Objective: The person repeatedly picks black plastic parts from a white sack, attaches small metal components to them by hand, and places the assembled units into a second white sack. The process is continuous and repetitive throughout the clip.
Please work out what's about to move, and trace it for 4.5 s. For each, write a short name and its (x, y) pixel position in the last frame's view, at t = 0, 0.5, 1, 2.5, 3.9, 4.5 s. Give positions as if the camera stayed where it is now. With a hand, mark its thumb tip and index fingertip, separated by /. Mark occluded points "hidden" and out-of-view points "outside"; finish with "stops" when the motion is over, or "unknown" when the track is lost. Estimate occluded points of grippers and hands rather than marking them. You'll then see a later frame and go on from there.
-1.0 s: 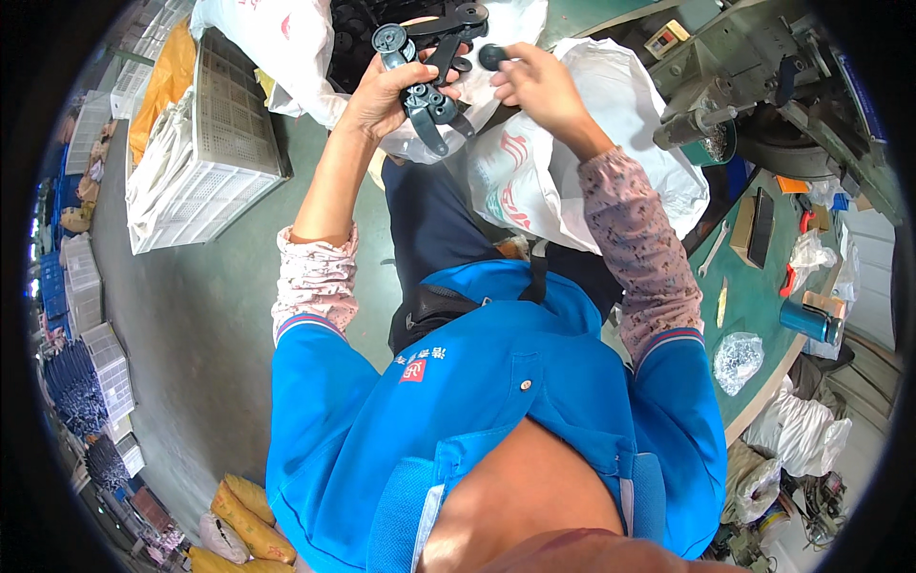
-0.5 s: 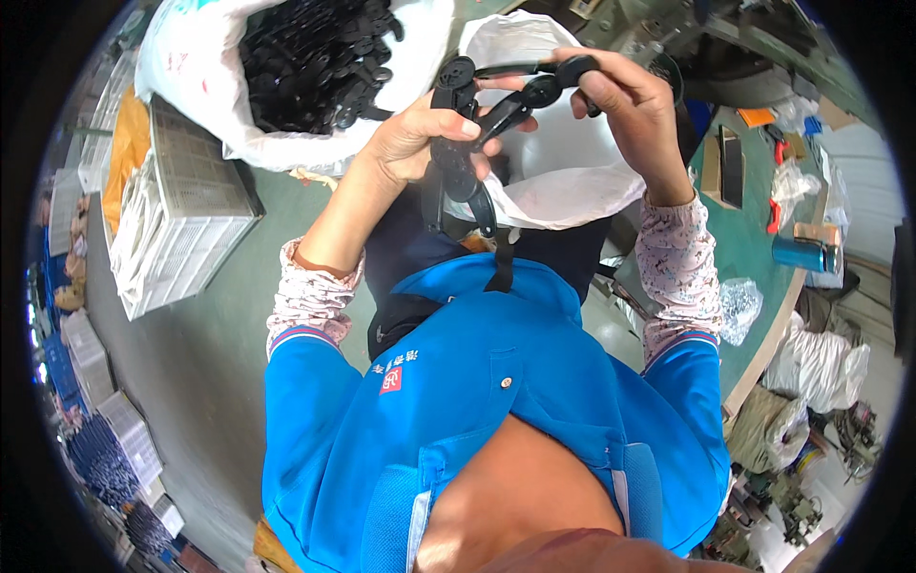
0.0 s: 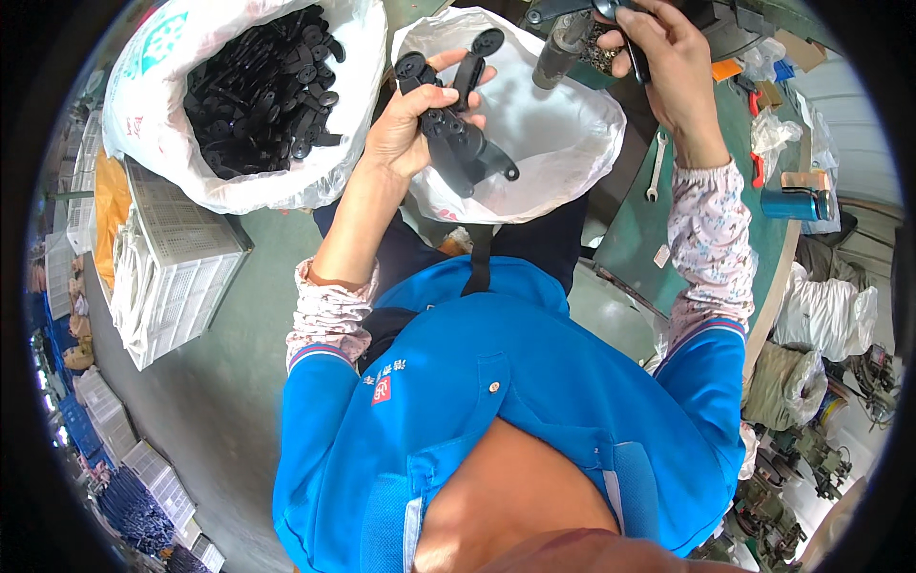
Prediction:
bunch of black plastic parts: (455, 132) (462, 106) (458, 94) (473, 116) (481, 107) (421, 102)
black plastic hinged arm: hidden hidden (510, 127) (525, 123) (596, 27) (472, 159)
left hand: (449, 95)/(464, 54) (451, 75)/(452, 35) (468, 79)/(475, 52) (488, 97)/(506, 100) (484, 94)/(495, 94) (413, 85)/(440, 80)
right hand: outside (568, 76)/(569, 47) (524, 142)/(519, 106) (539, 146)/(544, 104) (625, 8)/(612, 6) (594, 41)/(596, 20)

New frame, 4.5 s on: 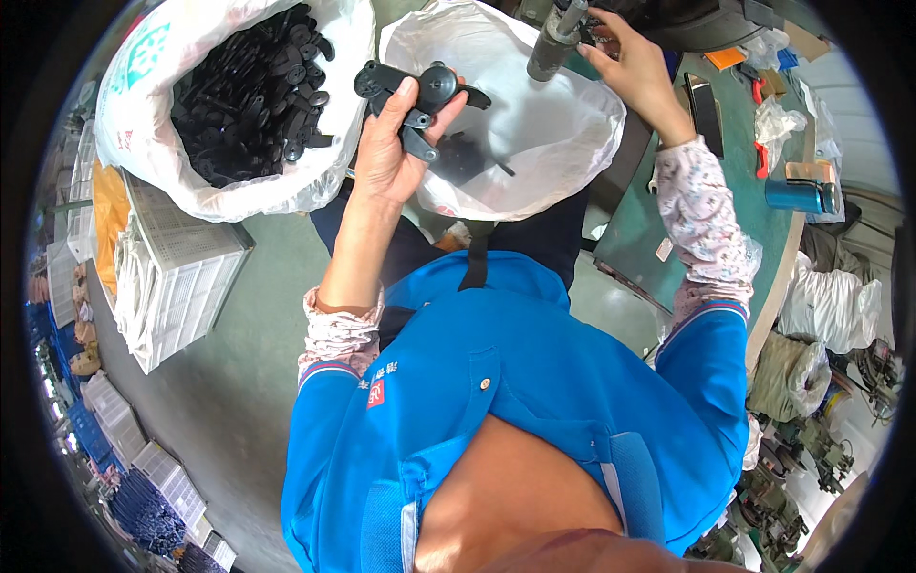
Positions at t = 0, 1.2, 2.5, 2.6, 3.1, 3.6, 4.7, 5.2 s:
bunch of black plastic parts: (412, 100) (488, 124) hidden hidden hidden hidden hidden hidden
black plastic hinged arm: hidden (516, 125) (525, 134) (537, 125) (588, 12) (587, 6) hidden hidden
black plastic lever with round end: hidden hidden (509, 185) (514, 177) (539, 142) (519, 121) (493, 185) (489, 194)
left hand: (402, 84)/(431, 76) (487, 88)/(512, 104) (556, 163)/(554, 156) (554, 169)/(554, 157) (533, 143)/(535, 131) (512, 118)/(507, 105) (269, 128)/(247, 106) (273, 123)/(264, 105)
right hand: (589, 30)/(591, 8) (552, 131)/(526, 102) (537, 131)/(532, 118) (547, 119)/(541, 110) outside (628, 24)/(609, 10) (495, 207)/(489, 186) (492, 215)/(486, 195)

